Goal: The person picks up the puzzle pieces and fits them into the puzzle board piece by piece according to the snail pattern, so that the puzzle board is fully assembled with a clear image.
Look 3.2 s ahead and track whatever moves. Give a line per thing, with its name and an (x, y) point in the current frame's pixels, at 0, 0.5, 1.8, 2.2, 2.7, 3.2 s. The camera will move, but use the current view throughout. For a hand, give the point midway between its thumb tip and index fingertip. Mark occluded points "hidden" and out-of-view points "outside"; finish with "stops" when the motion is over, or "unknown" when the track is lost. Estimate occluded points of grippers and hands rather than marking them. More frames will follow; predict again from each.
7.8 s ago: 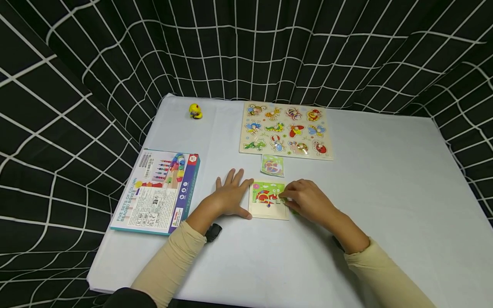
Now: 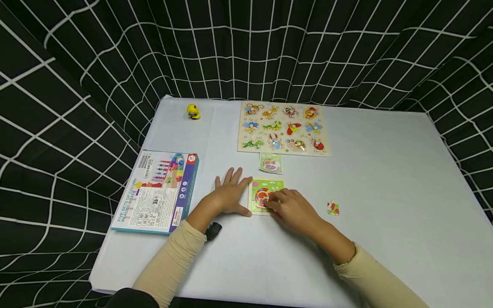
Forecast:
green corner puzzle piece with red blotches: (333, 209) hidden (297, 206) (280, 207) stops
right hand: (273, 210) (298, 206) (306, 207) (287, 211) stops

